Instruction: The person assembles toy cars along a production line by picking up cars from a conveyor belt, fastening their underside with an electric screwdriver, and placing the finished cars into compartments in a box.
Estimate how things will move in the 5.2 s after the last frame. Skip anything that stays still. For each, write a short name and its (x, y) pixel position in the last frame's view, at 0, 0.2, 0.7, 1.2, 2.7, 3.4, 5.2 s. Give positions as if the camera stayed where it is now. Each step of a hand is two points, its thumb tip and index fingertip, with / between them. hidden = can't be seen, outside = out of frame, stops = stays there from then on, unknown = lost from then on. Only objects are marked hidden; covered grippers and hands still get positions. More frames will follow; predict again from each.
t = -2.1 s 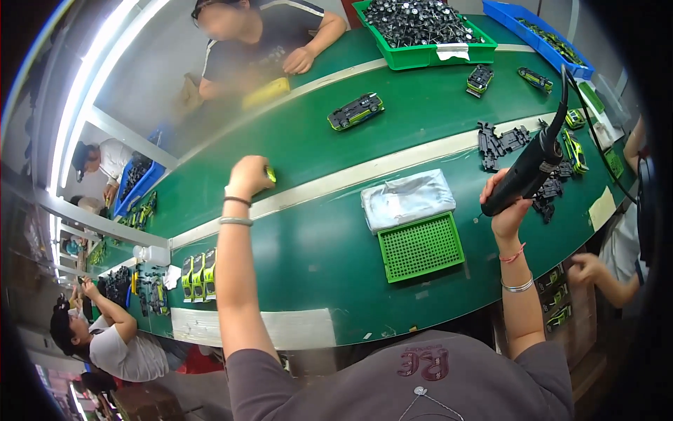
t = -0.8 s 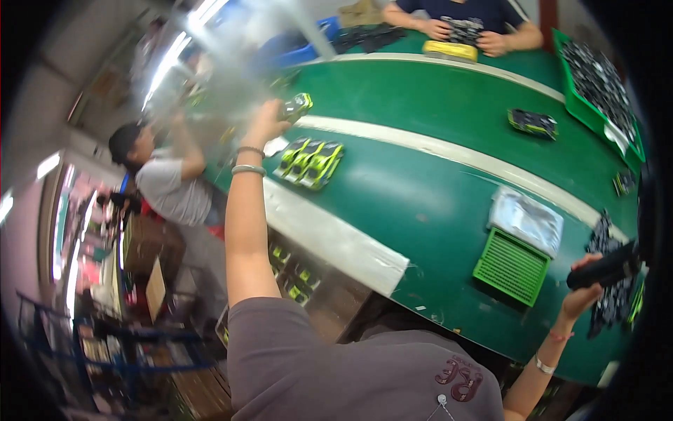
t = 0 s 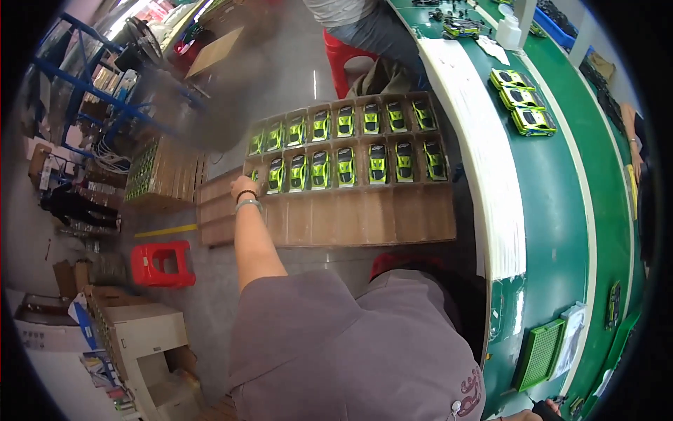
black electric screwdriver: (547, 412) (545, 410) outside outside outside stops
left hand: (251, 182)/(246, 183) (248, 175)/(243, 175) (439, 92)/(437, 78) (566, 268)/(570, 261) (562, 272)/(569, 262) stops
right hand: (567, 397)/(576, 371) (567, 397)/(575, 370) (550, 416)/(562, 390) outside/(544, 413) outside/(541, 415) stops

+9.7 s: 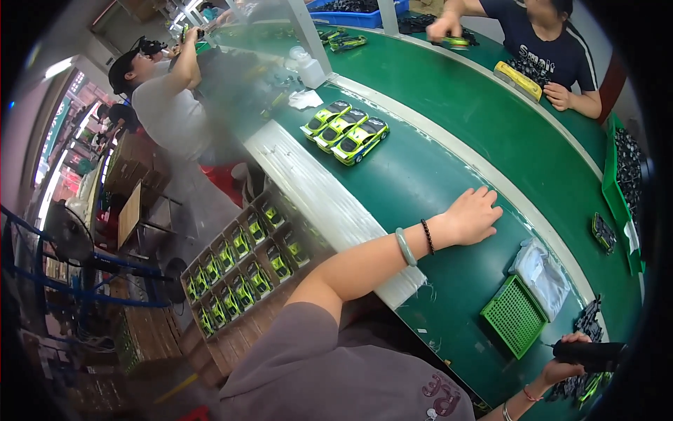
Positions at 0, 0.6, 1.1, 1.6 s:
left hand: (490, 231)/(492, 216) (490, 232)/(491, 216) (489, 231)/(492, 215) (413, 146)/(400, 127)

